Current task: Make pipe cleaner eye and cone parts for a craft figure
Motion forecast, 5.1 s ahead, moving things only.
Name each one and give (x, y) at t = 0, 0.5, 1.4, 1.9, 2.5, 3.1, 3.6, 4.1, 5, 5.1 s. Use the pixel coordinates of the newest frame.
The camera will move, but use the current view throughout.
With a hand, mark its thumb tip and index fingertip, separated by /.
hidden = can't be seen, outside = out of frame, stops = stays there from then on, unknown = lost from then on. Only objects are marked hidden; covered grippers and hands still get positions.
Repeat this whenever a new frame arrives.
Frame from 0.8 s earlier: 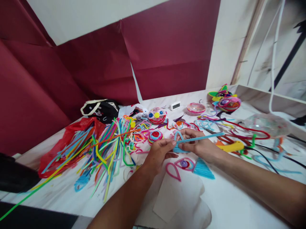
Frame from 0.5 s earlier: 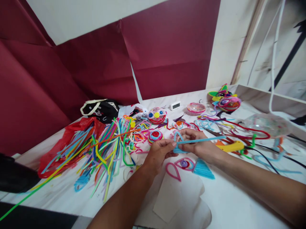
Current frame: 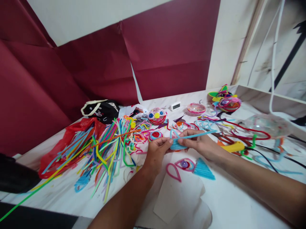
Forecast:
light blue woven pipe cleaner cone: (177, 144) (176, 144) (176, 145) (177, 146) (180, 149) (176, 145) (175, 144) (175, 144) (176, 142) (175, 142)
left hand: (174, 140)/(173, 142) (175, 140)/(175, 142) (176, 140)/(177, 142) (176, 140)/(179, 141) (180, 146)/(180, 148) (176, 141)/(173, 141) (174, 140)/(176, 137) (175, 141)/(176, 137) (173, 141)/(170, 135) (173, 141)/(169, 136)

